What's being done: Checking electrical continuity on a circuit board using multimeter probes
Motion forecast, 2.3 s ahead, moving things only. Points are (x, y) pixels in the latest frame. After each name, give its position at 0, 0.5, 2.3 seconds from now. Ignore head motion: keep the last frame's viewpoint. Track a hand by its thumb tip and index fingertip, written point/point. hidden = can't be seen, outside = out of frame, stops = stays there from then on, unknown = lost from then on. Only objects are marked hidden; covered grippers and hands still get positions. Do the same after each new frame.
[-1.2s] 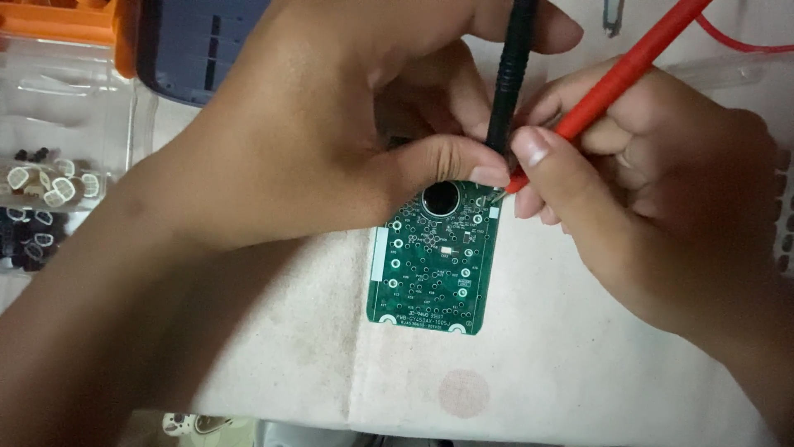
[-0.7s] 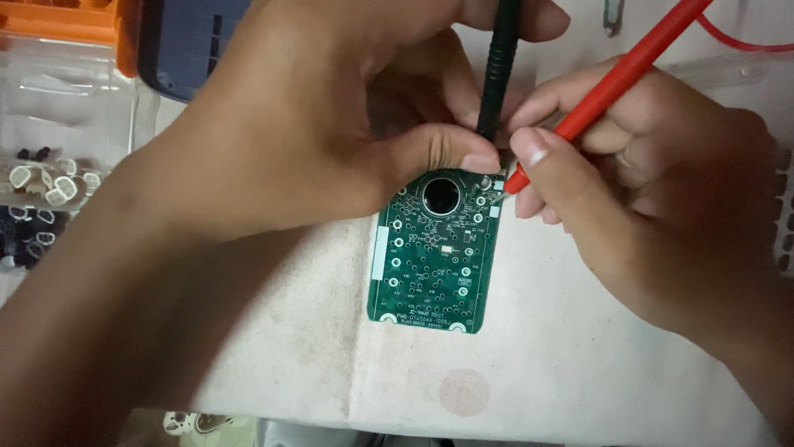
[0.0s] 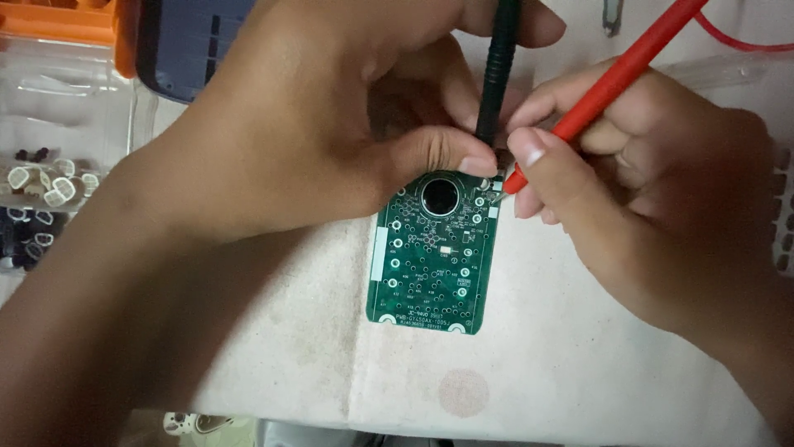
red multimeter probe: (608, 89) (596, 77) (564, 67)
right hand: (534, 131)/(525, 130) (511, 140)/(520, 139) (512, 142)/(537, 189)

